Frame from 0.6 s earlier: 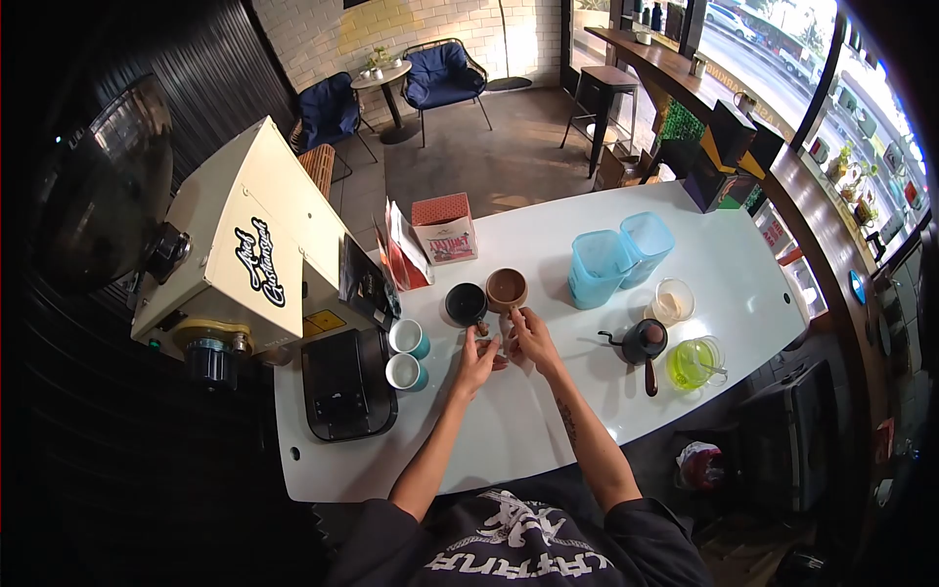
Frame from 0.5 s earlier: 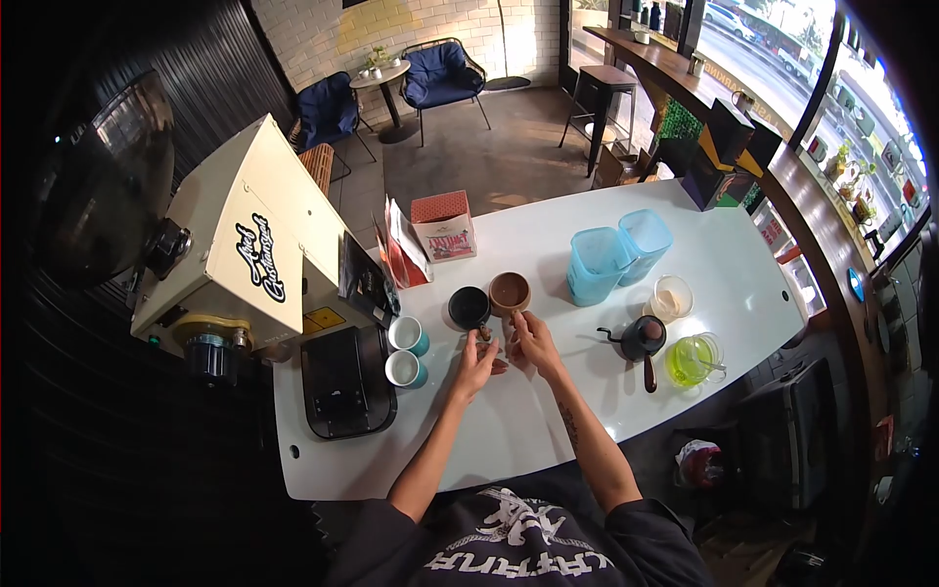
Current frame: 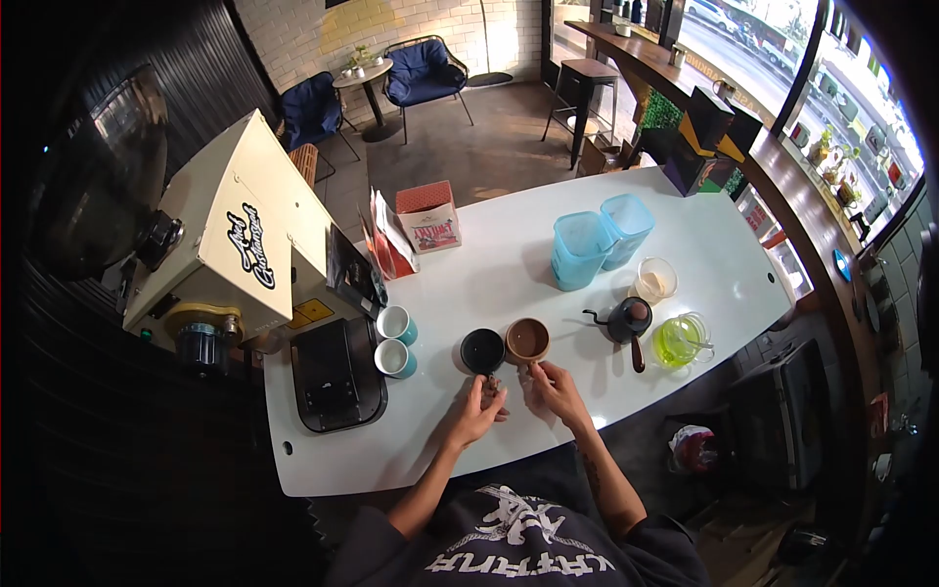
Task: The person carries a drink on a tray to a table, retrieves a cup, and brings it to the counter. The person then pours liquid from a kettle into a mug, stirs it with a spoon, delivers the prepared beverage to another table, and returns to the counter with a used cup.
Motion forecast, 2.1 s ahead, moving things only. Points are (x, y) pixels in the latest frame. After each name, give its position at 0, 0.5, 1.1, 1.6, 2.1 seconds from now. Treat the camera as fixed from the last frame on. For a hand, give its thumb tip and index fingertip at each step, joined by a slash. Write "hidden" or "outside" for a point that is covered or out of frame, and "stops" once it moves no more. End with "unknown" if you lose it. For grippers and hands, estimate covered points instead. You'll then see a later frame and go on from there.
black mug: (481, 352) (497, 380) stops
brown mug: (527, 340) (546, 376) stops
teal cup with white interior: (396, 324) (396, 324) (396, 324) (402, 319) (452, 281)
left hand: (505, 393)/(498, 385) (515, 430)/(510, 412) (405, 342)/(366, 323) (419, 325)/(385, 313) (466, 293)/(443, 264)
right hand: (535, 366)/(529, 373) (553, 406)/(549, 412) (559, 390)/(563, 382) (565, 386)/(569, 379) (566, 384)/(570, 377)

